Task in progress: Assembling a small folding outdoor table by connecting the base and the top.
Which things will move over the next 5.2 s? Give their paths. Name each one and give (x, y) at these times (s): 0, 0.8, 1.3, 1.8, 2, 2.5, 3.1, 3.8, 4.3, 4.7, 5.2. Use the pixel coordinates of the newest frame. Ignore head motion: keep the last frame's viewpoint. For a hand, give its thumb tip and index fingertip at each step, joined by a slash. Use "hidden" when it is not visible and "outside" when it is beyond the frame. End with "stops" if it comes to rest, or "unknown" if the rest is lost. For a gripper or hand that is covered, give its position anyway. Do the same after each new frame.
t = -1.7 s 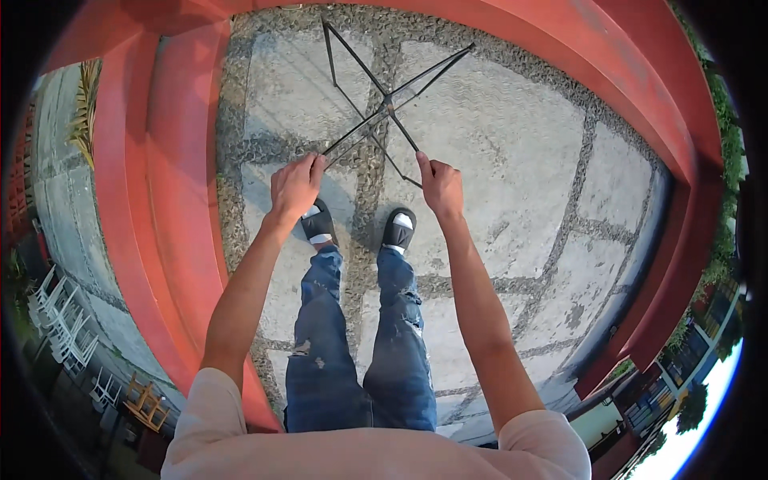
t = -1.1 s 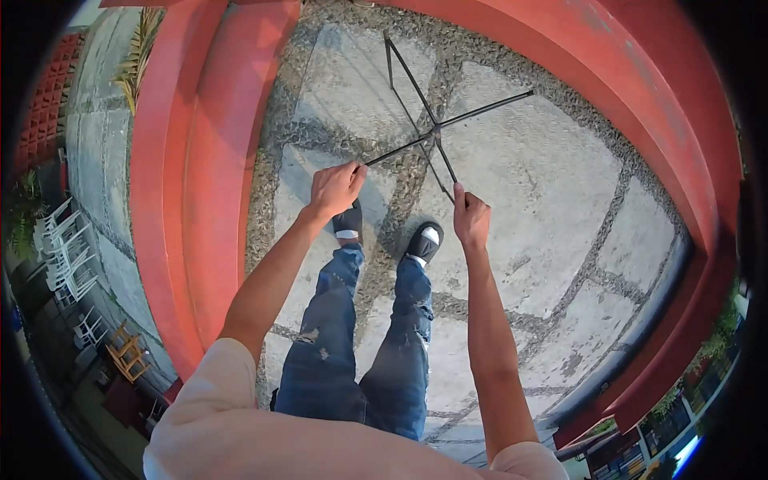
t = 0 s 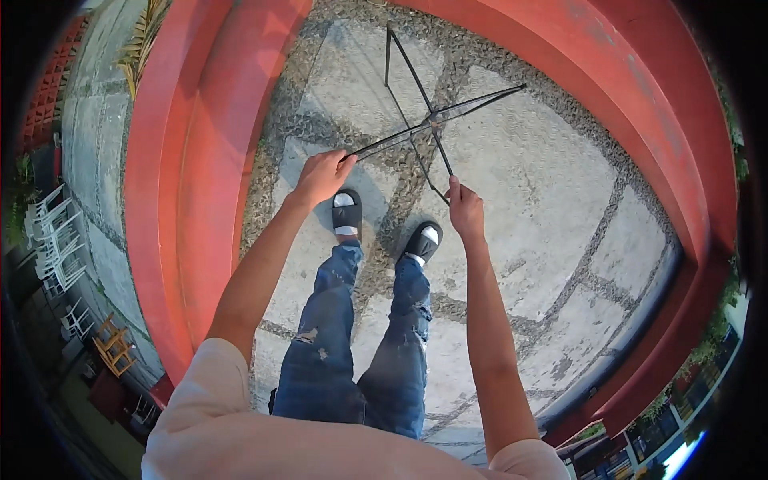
black metal folding table base: (428, 122) (417, 126) (415, 132) (416, 133) (416, 132) (431, 123) (431, 125) (452, 149) (487, 175) (504, 211) (491, 228)
left hand: (354, 159)/(341, 166) (337, 164)/(330, 165) (338, 180)/(335, 181) (331, 180)/(327, 162) (325, 177)/(323, 165) (333, 165)/(332, 148) (334, 161)/(333, 154) (380, 130)/(383, 115) (379, 192)/(365, 193) (400, 215)/(421, 225) (408, 216)/(424, 237)
right hand: (453, 179)/(452, 197) (446, 198)/(441, 210) (443, 208)/(443, 229) (443, 216)/(446, 216) (447, 218)/(448, 218) (462, 210)/(464, 209) (460, 216)/(459, 215) (546, 185)/(537, 203) (574, 234)/(566, 249) (554, 294)/(547, 305) (504, 322)/(494, 319)

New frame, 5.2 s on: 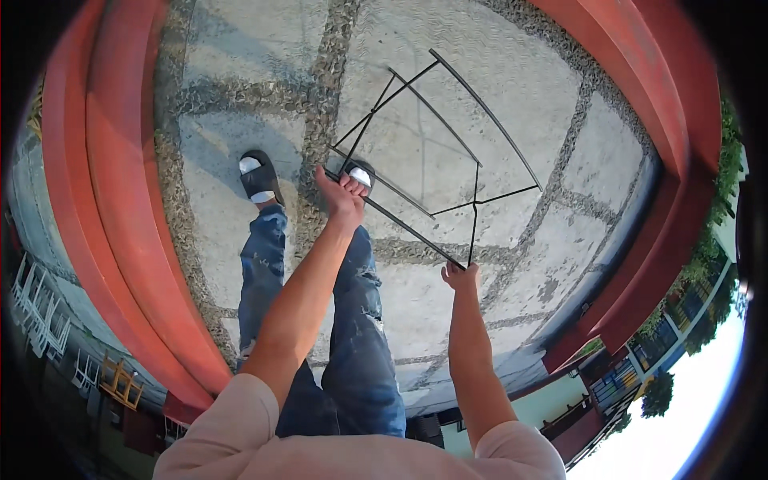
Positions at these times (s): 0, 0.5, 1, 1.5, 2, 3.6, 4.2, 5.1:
black metal folding table base: (430, 156) (417, 156) (358, 9) (306, 49) (327, 41) (326, 54) (329, 51) (305, 66)
left hand: (314, 166)/(340, 187) (311, 186)/(338, 207) (211, 144)/(245, 148) (188, 148)/(215, 145) (208, 124)/(223, 135) (226, 150)/(217, 136) (216, 148)/(216, 139) (205, 163)/(204, 154)
right hand: (470, 262)/(457, 261) (467, 78)/(473, 110) (493, 125)/(468, 145) (424, 132)/(393, 129) (436, 108)/(428, 139) (425, 127)/(424, 128) (435, 129)/(425, 134) (397, 158)/(391, 162)

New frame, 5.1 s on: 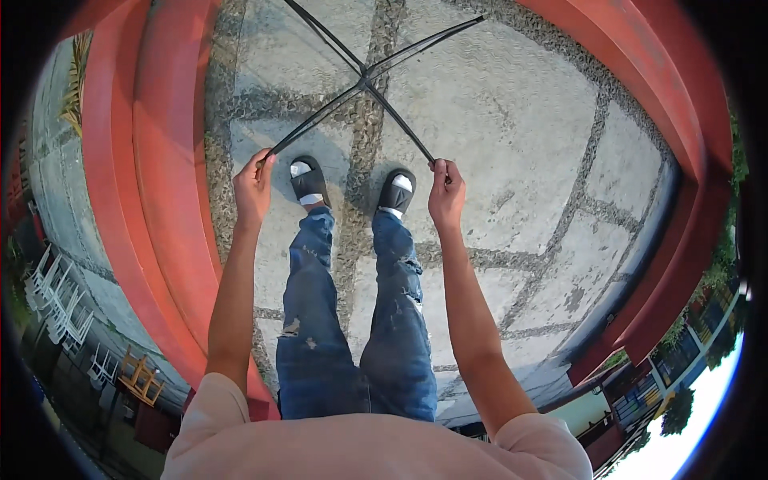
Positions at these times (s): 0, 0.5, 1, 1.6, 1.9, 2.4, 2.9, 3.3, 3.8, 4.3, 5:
black metal folding table base: (365, 80) (356, 92) (368, 87) (386, 114) (351, 142) (393, 97) (392, 98) (372, 94) (369, 89) stops
left hand: (273, 158)/(271, 151) (263, 170)/(259, 164) (273, 170)/(271, 162) (327, 256)/(336, 219) (222, 54)/(230, 55) (306, 166)/(309, 168) (298, 162)/(303, 162) (284, 162)/(293, 165) (278, 153)/(286, 152) (278, 169)/(278, 160) (274, 166)/(274, 158)
right hand: (442, 160)/(436, 165) (405, 184)/(404, 189) (424, 176)/(425, 175) (432, 143)/(446, 171) (383, 208)/(401, 212) (437, 95)/(453, 97) (432, 86)/(428, 61) (439, 162)/(453, 157) (430, 166)/(431, 168) (446, 181)/(447, 176) (440, 181)/(440, 176)

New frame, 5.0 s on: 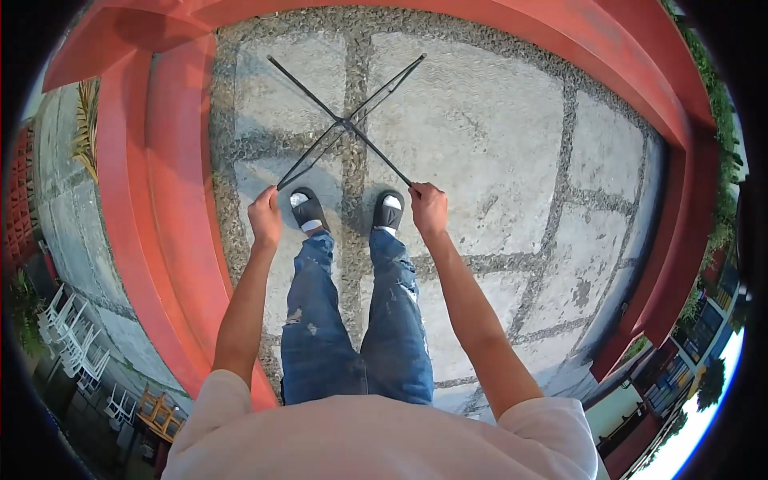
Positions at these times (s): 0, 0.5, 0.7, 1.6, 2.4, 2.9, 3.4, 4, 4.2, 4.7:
left hand: (275, 191)/(275, 186) (292, 178)/(291, 173) (279, 200)/(273, 189) (317, 191)/(310, 192) (453, 392)/(452, 384) (460, 432)/(458, 426) (476, 408)/(475, 403) (493, 413)/(491, 410) (493, 439)/(492, 436) (495, 427)/(493, 424)
right hand: (414, 189)/(414, 186) (402, 179)/(405, 169) (408, 200)/(418, 179) (399, 357)/(399, 354) (364, 376)/(361, 371) (368, 407)/(367, 404) (386, 411)/(386, 409) (424, 443)/(423, 440) (420, 443)/(419, 441) (446, 455)/(446, 453)

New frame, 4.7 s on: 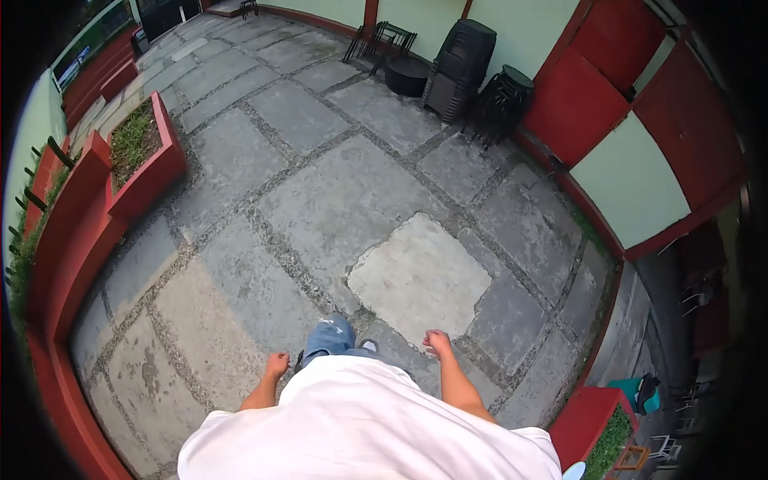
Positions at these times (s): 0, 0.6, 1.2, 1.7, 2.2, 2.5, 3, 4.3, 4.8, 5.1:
round black tray tabletop: (408, 68) (408, 68) (408, 68) (408, 68) (408, 68) (408, 68) (408, 68) (388, 49) (361, 44) (340, 49)
left hand: (290, 354)/(291, 357) (307, 211)/(307, 215) (323, 156)/(323, 161) (327, 119)/(326, 123) (369, 70)/(368, 74) (347, 103)/(346, 107) (379, 82)/(377, 86) (366, 62)/(365, 66) (369, 58)/(366, 63) (359, 57)/(356, 63)
right hand: (427, 335)/(426, 335) (427, 257)/(426, 258) (422, 163)/(421, 165) (420, 125)/(419, 129) (425, 104)/(425, 107) (424, 81)/(423, 83) (435, 92)/(438, 94) (408, 45)/(409, 45) (371, 27)/(370, 27) (342, 36)/(339, 37)

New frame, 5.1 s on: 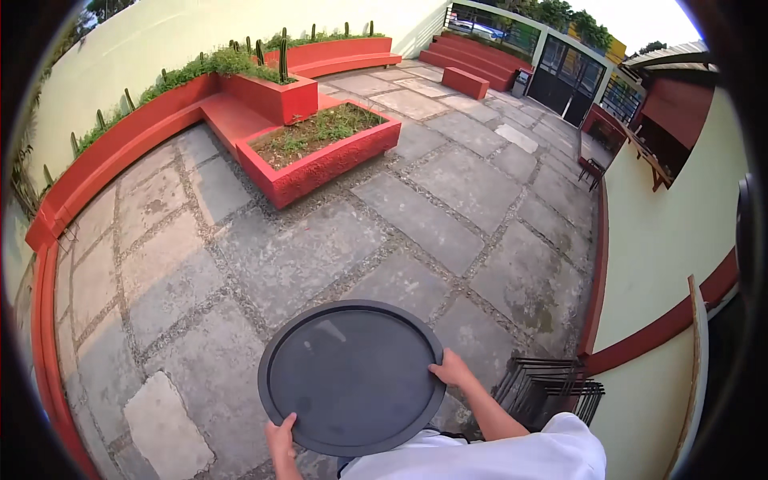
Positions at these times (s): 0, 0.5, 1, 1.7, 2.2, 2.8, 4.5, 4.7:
round black tray tabletop: (352, 377) (260, 309) (184, 275) (146, 219) (99, 228) (105, 194) (59, 198) (54, 204)
left hand: (293, 415)/(288, 410) (239, 375)/(234, 373) (183, 357)/(185, 359) (133, 278)/(138, 277) (93, 286)/(98, 287) (86, 233)/(91, 228) (49, 218)/(50, 223) (45, 224)/(46, 230)
right hand: (430, 366)/(441, 357) (329, 273)/(326, 269) (244, 236)/(242, 216) (192, 183)/(190, 179) (131, 197)/(127, 195) (139, 169)/(137, 173) (76, 182)/(76, 182) (68, 189)/(68, 188)

